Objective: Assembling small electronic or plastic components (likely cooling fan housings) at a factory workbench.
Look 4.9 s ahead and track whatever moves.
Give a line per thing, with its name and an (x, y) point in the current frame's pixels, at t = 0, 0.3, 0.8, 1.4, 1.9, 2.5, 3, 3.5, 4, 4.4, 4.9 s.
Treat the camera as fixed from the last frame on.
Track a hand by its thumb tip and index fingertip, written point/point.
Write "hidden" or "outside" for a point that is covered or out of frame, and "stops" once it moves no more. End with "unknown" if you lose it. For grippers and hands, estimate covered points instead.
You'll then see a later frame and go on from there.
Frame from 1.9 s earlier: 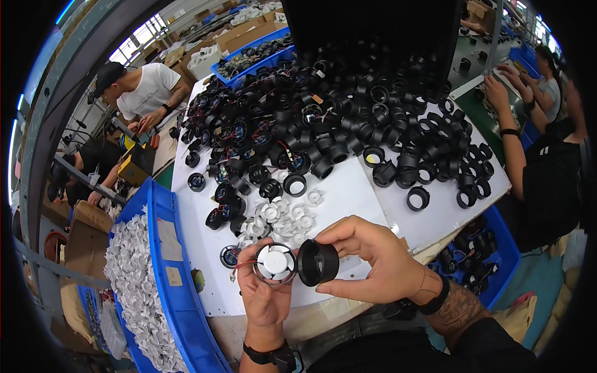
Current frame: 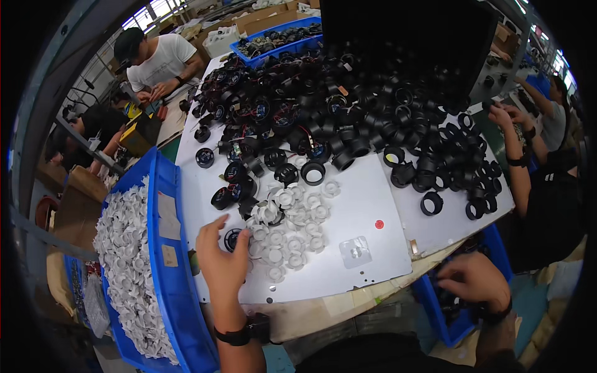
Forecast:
black wired fan housing: (234, 240) (200, 233) (268, 238) (308, 226) (336, 225) (345, 202) stops
black wired fan housing: hidden hidden hidden hidden (219, 201) (219, 201) (224, 196) (270, 232) (313, 242) (330, 249) (330, 249)
black wired fan housing: (286, 173) (286, 173) (286, 173) (286, 173) (286, 173) (286, 173) (286, 173) (286, 173) (286, 173) (286, 173) (272, 183)
black fan housing with white insert: hidden (204, 242) (204, 242) (204, 242) (204, 242) (215, 236) (218, 233) (222, 229) stops
white plastic impeller: hidden hidden hidden hidden hidden hidden (309, 221) (286, 216) (325, 237) hidden hidden
left hand: (244, 237)/(231, 229) (201, 237)/(197, 229) (268, 248)/(260, 219) (318, 247)/(291, 215) (350, 234)/(327, 202) (222, 243)/(203, 230) (235, 200)/(218, 191) (289, 247)/(253, 213) (330, 262)/(311, 224) (313, 238)/(304, 213) (265, 225)/(253, 202)
right hand: (450, 290)/(451, 283) (312, 244)/(310, 238) (318, 232)/(324, 217) (327, 233)/(319, 215) (367, 213)/(361, 204) (294, 229)/(292, 222) (302, 227)/(301, 217) (292, 228)/(286, 206) (341, 247)/(333, 230) (332, 190)/(332, 189) (281, 186)/(283, 177)

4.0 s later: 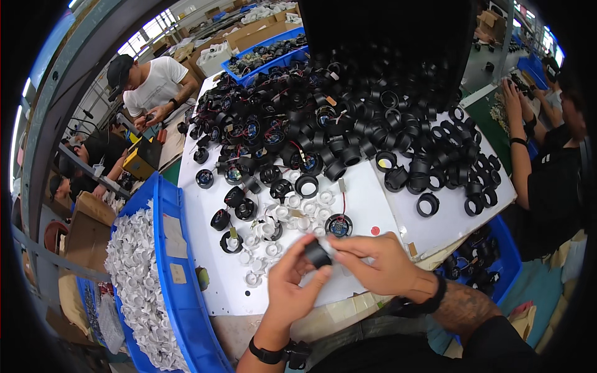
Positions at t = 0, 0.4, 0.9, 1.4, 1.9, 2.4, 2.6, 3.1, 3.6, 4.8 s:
black wired fan housing: (317, 253) (330, 261) stops
black wired fan housing: (281, 189) (281, 189) (276, 196) (280, 195) (280, 185) (273, 214) (284, 224) (296, 226) (359, 236) hidden
white plastic impeller: hidden hidden hidden hidden (326, 190) (304, 203) (311, 206) (310, 213) hidden hidden
left hand: (334, 270)/(314, 235) (318, 249)/(307, 225) (271, 238)/(258, 216) (265, 199)/(262, 195) (292, 193)/(275, 178) (273, 205)/(271, 209) (267, 215)/(279, 205) (311, 238)/(282, 205) (362, 235)/(353, 208) (218, 185)/(221, 175)
right hand: (344, 256)/(335, 241) (333, 201)/(333, 200) (285, 198)/(287, 189) (289, 201)/(282, 195) (326, 199)/(327, 198) (309, 208)/(307, 192) (318, 219)/(315, 200) (319, 231)/(314, 205) (378, 229)/(376, 219) (285, 202)/(267, 178)

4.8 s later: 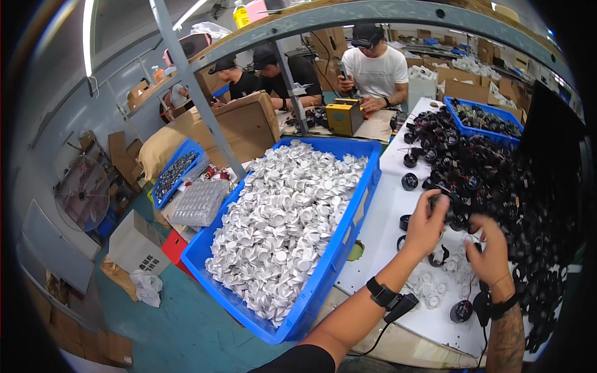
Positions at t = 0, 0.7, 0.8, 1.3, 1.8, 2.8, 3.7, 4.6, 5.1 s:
black wired fan housing: (437, 203) (432, 215) (437, 214) (460, 256) (469, 265) hidden (516, 275) stops
black wired fan housing: (434, 231) (434, 231) (434, 231) (434, 231) (434, 231) (434, 231) (431, 229) (490, 274) (481, 275)
white plastic impeller: hidden hidden hidden (485, 245) (489, 257) hidden (518, 273) stops
white plastic impeller: hidden hidden hidden hidden hidden hidden (488, 255) (489, 272) (481, 275)
left hand: (442, 201)/(440, 194) (431, 217)/(433, 200) (428, 212)/(435, 198) (457, 263)/(447, 223) (467, 275)/(466, 247) (422, 231)/(420, 221) (432, 237)/(413, 224) (482, 291)/(481, 254) (474, 288)/(471, 257)
right hand: (467, 248)/(473, 224) (468, 258)/(465, 244) (465, 259)/(462, 248) (473, 253)/(474, 244) (475, 275)/(477, 257) (478, 263)/(476, 261) (484, 270)/(488, 253) (486, 286)/(489, 267) (481, 294)/(485, 276)

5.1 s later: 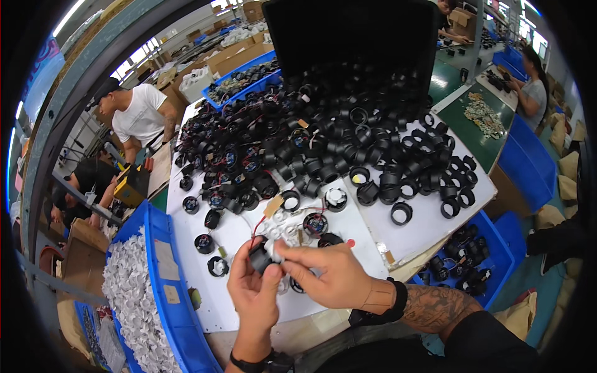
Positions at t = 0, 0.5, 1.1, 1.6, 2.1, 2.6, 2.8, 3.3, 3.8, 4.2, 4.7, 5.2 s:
black wired fan housing: (262, 256) (247, 277) (252, 272) (252, 272) (250, 279) (288, 286) (302, 288) (302, 287) (295, 281) (253, 279) (260, 290) (355, 288)
white plastic impeller: (273, 249) (249, 273) (254, 269) (246, 271) (247, 274) hidden hidden hidden hidden (250, 270) (260, 280) hidden
black plastic ring cover: hidden (313, 187) (300, 253) (291, 261) (291, 268) (302, 276) (314, 277) (312, 279) (306, 271) (292, 273) (294, 276) (359, 273)
left hand: (276, 266)/(254, 239) (223, 262)/(243, 252) (226, 250)/(251, 247) (217, 259)/(234, 249) (219, 264)/(235, 255) (273, 271)/(288, 227) (282, 273)/(306, 238) (286, 273)/(308, 240) (276, 274)/(288, 230) (213, 260)/(237, 220) (224, 273)/(253, 230) (306, 292)/(306, 233)
right hand: (288, 267)/(278, 247) (312, 199)/(320, 180) (310, 239)/(300, 255) (301, 254)/(295, 260) (297, 275)/(281, 251) (299, 298)/(296, 255) (312, 295)/(307, 260) (309, 295)/(307, 259) (309, 284)/(306, 251) (304, 287)/(287, 257) (301, 280)/(283, 264) (372, 285)/(361, 265)

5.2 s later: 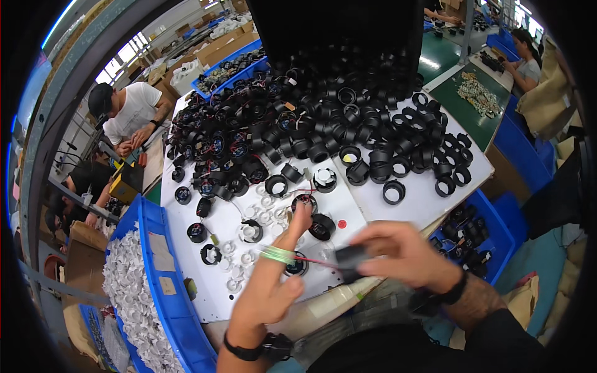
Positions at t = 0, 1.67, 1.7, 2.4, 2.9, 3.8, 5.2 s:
black wired fan housing: (296, 264) (254, 260) (253, 261) (246, 263) (440, 263) hidden hidden
black wired fan housing: (322, 227) (322, 227) (322, 227) (322, 227) (322, 227) (246, 257) (246, 255)
black plastic ring cover: hidden (289, 244) (289, 247) (281, 260) (450, 255) hidden hidden
left hand: (293, 275)/(295, 214) (231, 238)/(256, 229) (229, 240)/(254, 232) (216, 252)/(247, 227) (305, 252)/(291, 220) (225, 257)/(229, 242) (216, 238)/(204, 205)
right hand: (366, 268)/(355, 247) (302, 263)/(290, 217) (302, 267)/(288, 219) (286, 294)/(273, 240) (445, 273)/(448, 251) (312, 160)/(327, 143) (302, 263)/(283, 226)

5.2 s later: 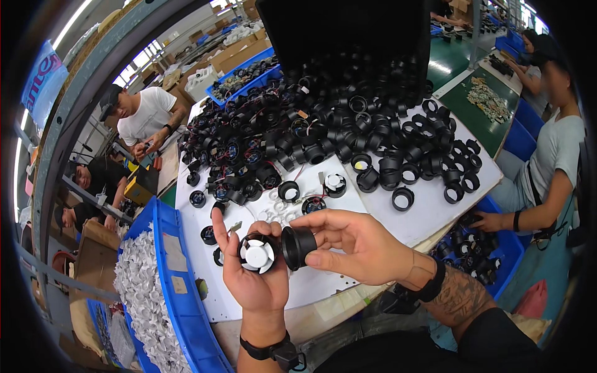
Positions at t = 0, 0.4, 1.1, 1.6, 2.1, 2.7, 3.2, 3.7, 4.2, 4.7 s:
black wired fan housing: (313, 206) (313, 206) (314, 208) (254, 226) (332, 222) (330, 234) (301, 240) (312, 247) (452, 267) hidden
black wired fan housing: (257, 253) (285, 246) hidden hidden hidden hidden hidden hidden hidden hidden
black wired fan housing: (335, 185) (335, 185) (335, 185) (335, 185) (335, 185) (335, 185) (335, 185) (335, 185) (335, 185) (311, 192)
white plastic impeller: hidden hidden hidden (246, 217) (328, 219) (317, 234) (292, 239) (308, 249) hidden hidden
white plastic impeller: (335, 181) (335, 181) (335, 181) (335, 181) (335, 181) (335, 181) (335, 181) (335, 181) (335, 181) (310, 189)
black plastic ring cover: hidden hidden hidden (386, 168) (368, 195) (355, 226) (343, 242) (331, 252) (462, 263) hidden
left hand: (230, 238)/(219, 208) (275, 245)/(246, 197) (320, 219)/(305, 196) (233, 219)/(260, 214) (306, 211)/(327, 204) (297, 214)/(316, 211) (269, 229)/(291, 205) (282, 242)/(313, 221) (316, 233)/(315, 222) (314, 212)/(297, 186)
right hand: (309, 262)/(292, 228) (305, 264)/(302, 224) (454, 244)/(461, 233) (386, 174)/(389, 168) (371, 213)/(376, 178) (361, 246)/(355, 206) (348, 270)/(347, 223) (338, 276)/(336, 234) (461, 274)/(464, 258) (399, 225)/(403, 205)

